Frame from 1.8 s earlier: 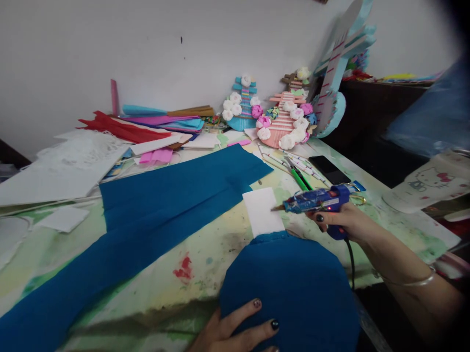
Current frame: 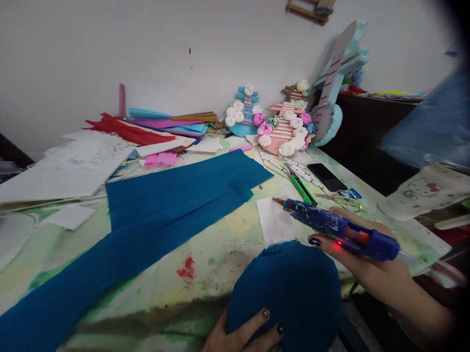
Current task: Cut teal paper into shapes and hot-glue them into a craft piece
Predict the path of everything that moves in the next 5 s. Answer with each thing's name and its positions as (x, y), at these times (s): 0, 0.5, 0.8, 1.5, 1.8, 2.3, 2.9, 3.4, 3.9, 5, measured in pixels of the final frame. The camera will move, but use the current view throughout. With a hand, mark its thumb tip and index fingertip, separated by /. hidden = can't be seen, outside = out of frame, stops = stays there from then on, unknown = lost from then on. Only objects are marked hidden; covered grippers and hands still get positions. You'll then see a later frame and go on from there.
blue hot glue gun: (342, 230) (330, 241) (333, 235) (337, 250) (337, 224) (325, 200) (328, 199) (328, 217) (323, 211) (349, 210)
right hand: (315, 239)/(329, 241) (307, 249)/(323, 252) (306, 243)/(327, 248) (313, 257)/(330, 258) (317, 238)/(318, 218) (313, 214)/(309, 221) (317, 213)/(316, 226) (314, 242)/(311, 233) (310, 233)/(304, 228) (331, 231)/(324, 219)

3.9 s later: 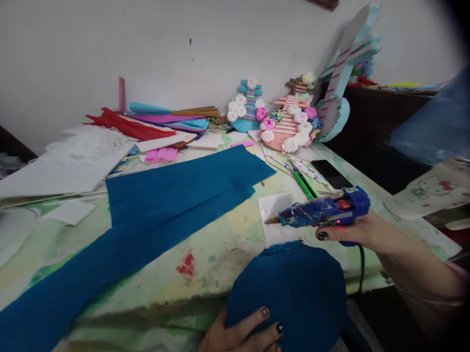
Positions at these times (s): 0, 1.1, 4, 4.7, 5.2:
blue hot glue gun: (329, 210) (358, 209) (344, 218) (348, 238) (339, 230)
right hand: (315, 233)/(309, 227) (337, 231)/(330, 218) (324, 239)/(321, 219) (329, 255)/(344, 256) (319, 244)/(323, 238)

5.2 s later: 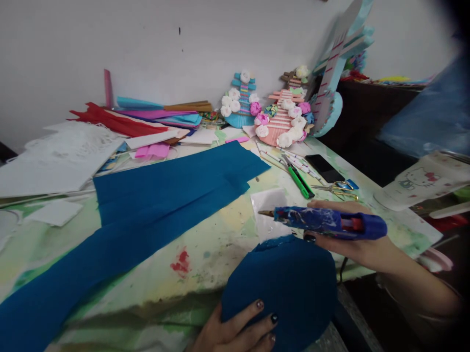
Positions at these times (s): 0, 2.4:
blue hot glue gun: (330, 222) (354, 254)
right hand: (311, 236)/(315, 230) (330, 257)/(334, 254)

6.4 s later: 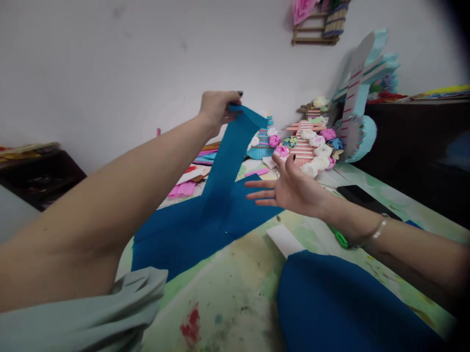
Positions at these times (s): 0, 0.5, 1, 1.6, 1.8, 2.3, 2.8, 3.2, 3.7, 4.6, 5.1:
long teal paper strip: (220, 184) (289, 156) (370, 128) (327, 206) (320, 221) (320, 225) stops
left hand: (240, 91)/(240, 102) (288, 98)/(296, 94) (285, 161)/(284, 156) (279, 213)/(279, 205) (278, 227)/(276, 217) (278, 232)/(276, 222) (278, 237)/(275, 226) (277, 239)/(274, 228) (277, 242)/(274, 228) (277, 238)/(286, 234) (292, 291)/(301, 249)
right hand: (287, 152)/(258, 159) (350, 95)/(325, 97) unknown

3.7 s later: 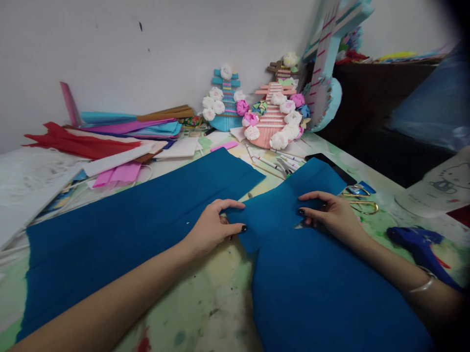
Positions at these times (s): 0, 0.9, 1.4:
left hand: (249, 225)/(245, 209) (248, 222)/(259, 216) (268, 281)/(276, 228)

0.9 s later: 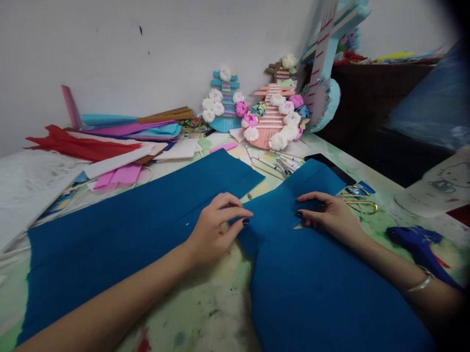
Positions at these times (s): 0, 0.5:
left hand: (247, 222)/(258, 216) (267, 281)/(275, 228)

